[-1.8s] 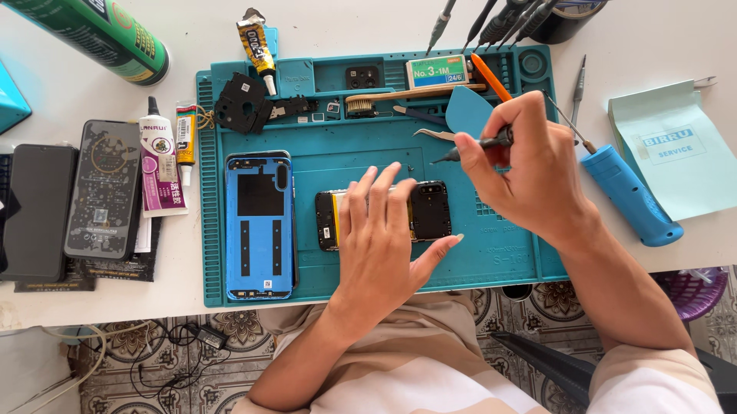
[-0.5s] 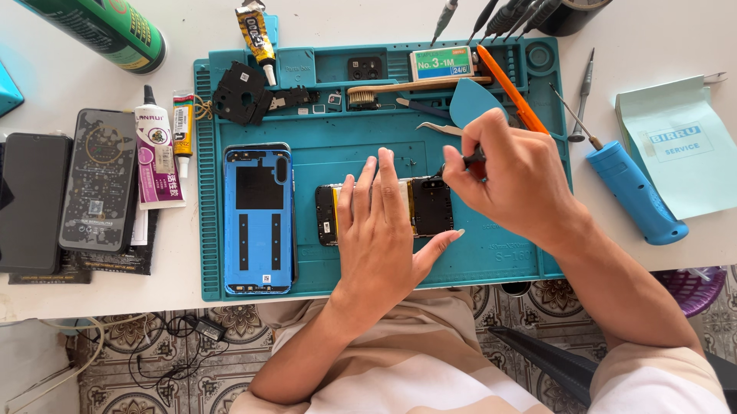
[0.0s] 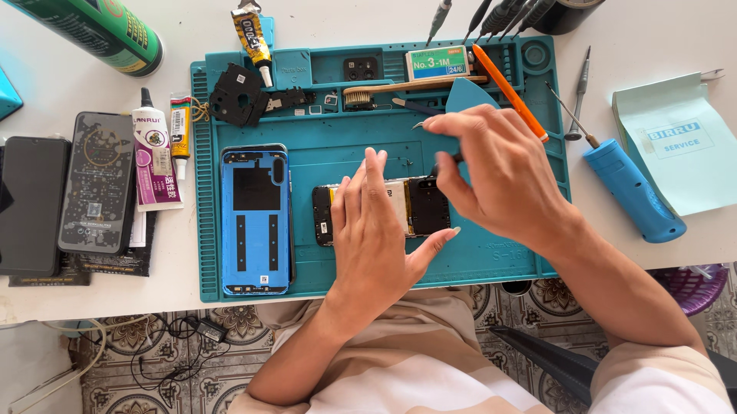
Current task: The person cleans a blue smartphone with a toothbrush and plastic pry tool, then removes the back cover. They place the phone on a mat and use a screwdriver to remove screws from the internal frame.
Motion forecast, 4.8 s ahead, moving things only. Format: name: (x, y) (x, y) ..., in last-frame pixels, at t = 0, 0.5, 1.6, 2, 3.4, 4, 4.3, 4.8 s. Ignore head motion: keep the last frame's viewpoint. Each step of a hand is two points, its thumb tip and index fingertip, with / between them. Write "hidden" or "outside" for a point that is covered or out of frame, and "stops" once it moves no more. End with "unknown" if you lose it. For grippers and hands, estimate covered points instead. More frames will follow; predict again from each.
dark gray precision screwdriver: (454, 160) (461, 157) (470, 148) (451, 164) (443, 163) (445, 156) (453, 158) (454, 160)
left hand: (455, 235)/(371, 153) (456, 235)/(382, 157) (458, 234)/(413, 165) (458, 235)/(372, 155) (463, 233)/(386, 151) (465, 231)/(387, 150) (464, 233)/(383, 152) (461, 234)/(386, 157)
right hand: (438, 150)/(432, 119) (432, 156)/(435, 123) (464, 120)/(470, 122) (437, 143)/(445, 136) (450, 152)/(429, 125) (435, 159)/(438, 133) (434, 151)/(432, 126) (442, 156)/(449, 149)

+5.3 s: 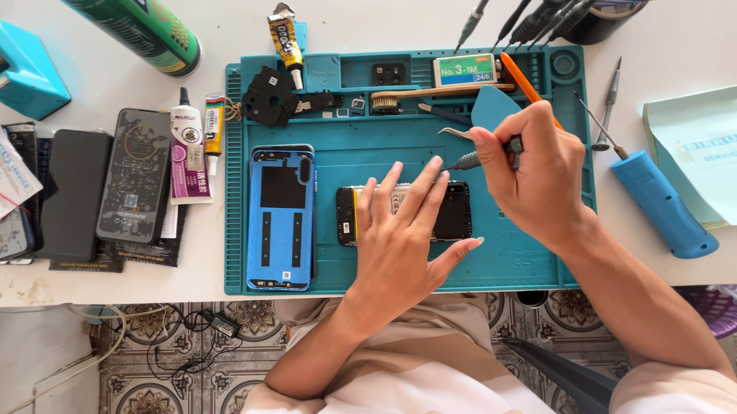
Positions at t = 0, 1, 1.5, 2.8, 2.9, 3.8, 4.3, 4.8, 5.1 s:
dark gray precision screwdriver: (484, 156) (493, 179) (495, 180) (488, 190) (484, 190) (473, 184) (487, 175) (494, 154) (503, 154)
left hand: (477, 243)/(439, 178) (476, 241)/(406, 163) (477, 242)/(410, 163) (480, 239)/(423, 161) (481, 239)/(423, 161) (481, 239)/(425, 162) (478, 241)/(423, 167) (476, 241)/(443, 182) (476, 237)/(438, 170)
right hand: (473, 132)/(508, 136) (458, 159)/(491, 174) (465, 159)/(497, 175) (467, 186)/(461, 168) (483, 183)/(462, 160) (452, 189)/(461, 172) (477, 179)/(495, 169) (495, 139)/(517, 137) (504, 134)/(527, 137)

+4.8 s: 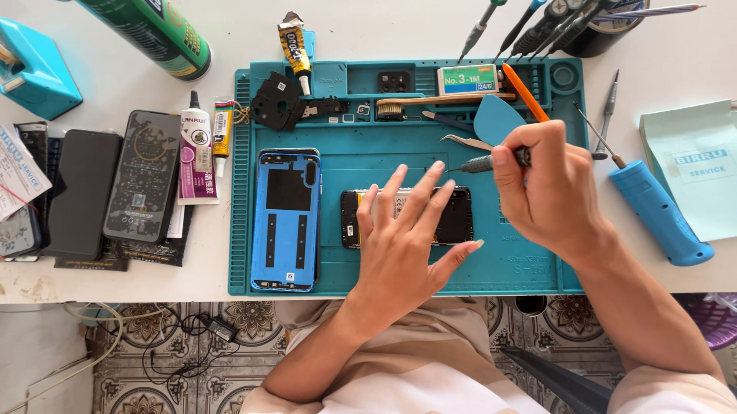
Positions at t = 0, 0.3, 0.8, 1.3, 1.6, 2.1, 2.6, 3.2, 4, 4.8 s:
dark gray precision screwdriver: (495, 161) (504, 162) (497, 183) (500, 187) (487, 198) (499, 191) (499, 197) (498, 188) (499, 167) (516, 164)
left hand: (476, 246)/(445, 188) (476, 242)/(440, 176) (478, 240)/(432, 170) (477, 238)/(416, 167) (476, 242)/(419, 168) (478, 244)/(423, 170) (478, 245)/(422, 170) (477, 245)/(422, 171) (478, 241)/(435, 174) (476, 245)/(408, 167)
right hand: (496, 146)/(518, 145) (505, 142)/(527, 145) (490, 158)/(508, 167) (473, 175)/(507, 185) (494, 189)/(489, 166) (490, 181)/(484, 159) (505, 216)/(486, 174) (479, 173)/(502, 174) (495, 148)/(527, 157) (493, 144)/(533, 157)

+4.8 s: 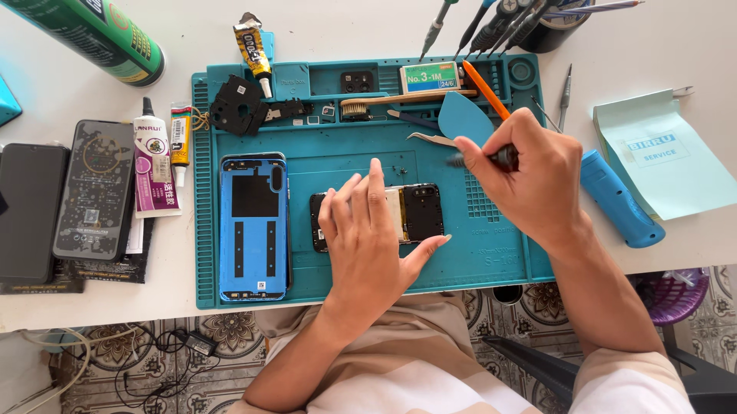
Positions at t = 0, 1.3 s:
dark gray precision screwdriver: (481, 159) (477, 212)
left hand: (448, 240)/(376, 166) (439, 235)/(431, 225)
right hand: (459, 140)/(497, 151) (457, 182)/(500, 202)

